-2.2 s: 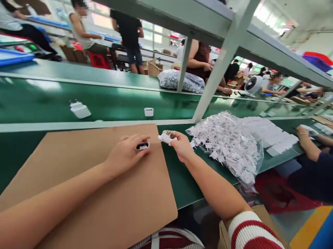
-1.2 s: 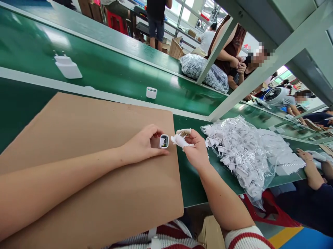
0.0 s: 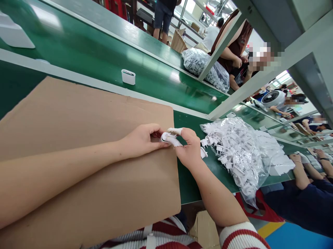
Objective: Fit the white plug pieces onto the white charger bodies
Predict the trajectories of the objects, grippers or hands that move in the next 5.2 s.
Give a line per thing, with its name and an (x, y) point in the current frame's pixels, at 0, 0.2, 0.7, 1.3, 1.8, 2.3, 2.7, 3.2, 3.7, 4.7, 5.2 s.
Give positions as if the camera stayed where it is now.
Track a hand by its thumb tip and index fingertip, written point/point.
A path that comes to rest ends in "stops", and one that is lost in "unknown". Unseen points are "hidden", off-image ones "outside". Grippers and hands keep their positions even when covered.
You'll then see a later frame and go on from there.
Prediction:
white charger body: (164, 138) (164, 139) (168, 139) (140, 81) (122, 73) (122, 73) (122, 73) (122, 73) (122, 73) hidden hidden
white two-pin plug piece: (168, 137) (167, 137) (174, 139) (146, 76) (125, 66) (125, 66) (125, 66) (125, 66) (125, 66) hidden hidden
white charger body: (129, 77) (129, 77) (129, 77) (129, 77) (145, 98) (163, 120) (178, 139) (167, 136) (166, 137) (157, 144) (153, 147)
white two-pin plug piece: hidden hidden (205, 155) (200, 147) (197, 148) (200, 134) (190, 131) (169, 135) (168, 135) (166, 132) (164, 135)
left hand: (172, 145)/(167, 139) (171, 145)/(166, 139) (174, 145)/(170, 135) (147, 85)/(138, 80) unknown
right hand: (171, 137)/(168, 136) (173, 138)/(170, 140) (172, 138)/(170, 128) (195, 148)/(192, 142) (190, 150)/(182, 141) (186, 135)/(189, 128) (184, 133)/(184, 125) (173, 137)/(170, 132) (173, 136)/(172, 139) (166, 131)/(168, 123) (169, 135)/(166, 128)

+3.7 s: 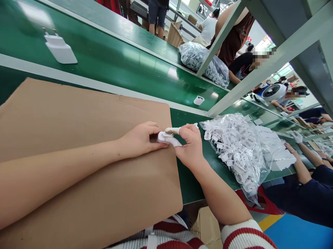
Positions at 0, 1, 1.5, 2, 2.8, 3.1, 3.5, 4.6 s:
white charger body: (161, 138) (153, 146) (149, 149) (156, 149) (146, 77) (146, 77) (146, 77) hidden
white two-pin plug piece: (165, 136) (164, 132) (161, 136) (164, 138) (141, 70) (141, 70) (141, 70) hidden
white charger body: (199, 100) (199, 100) (199, 100) (199, 100) (199, 100) (167, 88) (176, 113) (157, 140)
white two-pin plug piece: (196, 125) (196, 125) (196, 125) (196, 125) (192, 125) (186, 127) (186, 130) (160, 139)
right hand: (171, 136)/(170, 139) (164, 130)/(166, 122) (167, 135)/(164, 128) (166, 137)/(166, 131) (190, 127)/(192, 115) (185, 130)/(183, 121) (185, 133)/(183, 123) (165, 141)/(159, 128)

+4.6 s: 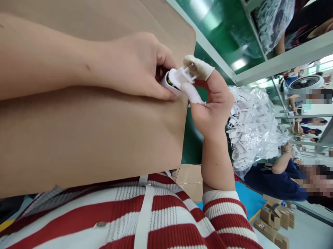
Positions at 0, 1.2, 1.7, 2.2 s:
white two-pin plug piece: (181, 76) (182, 68) (179, 73) (180, 79)
left hand: (176, 92)/(175, 86) (176, 90)/(167, 81) unknown
right hand: (186, 84)/(184, 56) (187, 65)/(180, 57) (182, 83)/(182, 69) (184, 89)/(183, 72)

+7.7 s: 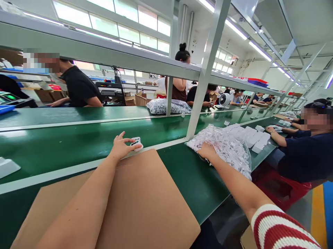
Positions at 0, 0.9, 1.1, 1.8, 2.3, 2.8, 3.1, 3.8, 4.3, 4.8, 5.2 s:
white charger body: (138, 146) (136, 145) (145, 143) (158, 174) (154, 179) (152, 181) (151, 181) (142, 188) (143, 189) (150, 183) (128, 147)
white two-pin plug piece: hidden (188, 155) (179, 159) (169, 160) (158, 170) (155, 169) (151, 174) (135, 185) (137, 187) (150, 182) (125, 144)
white charger body: (135, 140) (128, 139) (136, 136) (148, 168) (152, 172) stops
left hand: (140, 145)/(134, 143) (140, 146)/(134, 144) (146, 143)/(141, 140) (161, 185)/(156, 176) (164, 195)/(155, 176) (158, 191)/(161, 175) (162, 186)/(155, 186) (163, 187)/(155, 190) (161, 187)/(157, 189) (161, 187)/(156, 186) (135, 146)/(122, 148)
right hand: (198, 150)/(200, 145) (189, 159)/(183, 155) (173, 159)/(172, 160) (165, 164)/(162, 159) (162, 178)/(160, 175) (161, 172)/(160, 171) (159, 178)/(157, 176) (157, 182)/(154, 183) (161, 183)/(161, 185) (168, 163)/(163, 158) (172, 162)/(166, 158)

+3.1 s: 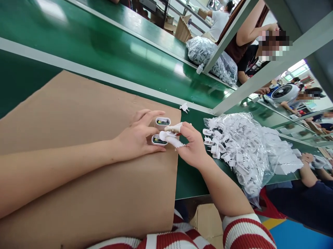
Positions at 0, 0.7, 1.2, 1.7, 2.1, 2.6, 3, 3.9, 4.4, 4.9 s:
white charger body: (159, 140) (144, 141) (143, 145) (157, 148) (147, 77) (59, 39) stops
white two-pin plug piece: (166, 136) (132, 138) (132, 144) (158, 146) (146, 70) (49, 23) stops
white charger body: (163, 122) (163, 122) (163, 122) (163, 122) (163, 122) (163, 128) (164, 134) (158, 134) (168, 125) (135, 67)
white two-pin plug piece: hidden hidden hidden hidden (196, 129) (195, 131) (171, 134) (158, 133) (171, 122) (133, 59)
white two-pin plug piece: (184, 107) (184, 107) (184, 107) (184, 107) (184, 107) (184, 107) (184, 107) (184, 107) (184, 107) (183, 117)
left hand: (166, 146)/(159, 140) (166, 147)/(157, 143) (164, 146)/(159, 144) (165, 148)/(160, 143) (157, 85)/(141, 78) (164, 127)/(161, 106) (172, 141)/(168, 134) (171, 139)/(165, 138) (171, 130)/(166, 125) (143, 75)/(129, 60)
right hand: (168, 137)/(166, 133) (164, 140)/(159, 138) (167, 143)/(166, 145) (184, 127)/(182, 119) (188, 128)/(183, 119) (182, 127)/(182, 118) (170, 130)/(168, 124) (168, 133)/(168, 135) (173, 121)/(173, 107) (185, 120)/(182, 113)

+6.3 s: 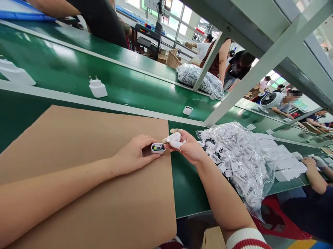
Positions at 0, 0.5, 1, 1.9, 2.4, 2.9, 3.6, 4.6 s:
white charger body: (158, 148) (148, 148) (144, 149) (127, 93) (106, 89) stops
white two-pin plug piece: (174, 140) (156, 145) (150, 145) (127, 87) (104, 81) stops
white charger body: (188, 110) (188, 110) (188, 110) (188, 110) (153, 96) (163, 112) (155, 152) (151, 152)
white two-pin plug piece: hidden hidden hidden (203, 153) (191, 147) (185, 135) (160, 150) (157, 150)
white two-pin plug piece: hidden hidden hidden (201, 145) (184, 139) (167, 139) stops
left hand: (161, 154)/(161, 147) (161, 153)/(158, 150) (160, 152)/(157, 151) (139, 96)/(134, 95) (165, 106)/(162, 95) (159, 115)/(160, 109) (163, 158)/(159, 154) (160, 156)/(157, 157)
right hand: (167, 146)/(171, 132) (166, 147)/(165, 144) (166, 148)/(162, 151) (213, 161)/(208, 151) (195, 147)/(189, 139) (184, 136)/(181, 136) (163, 151)/(160, 149) (161, 152)/(155, 146)

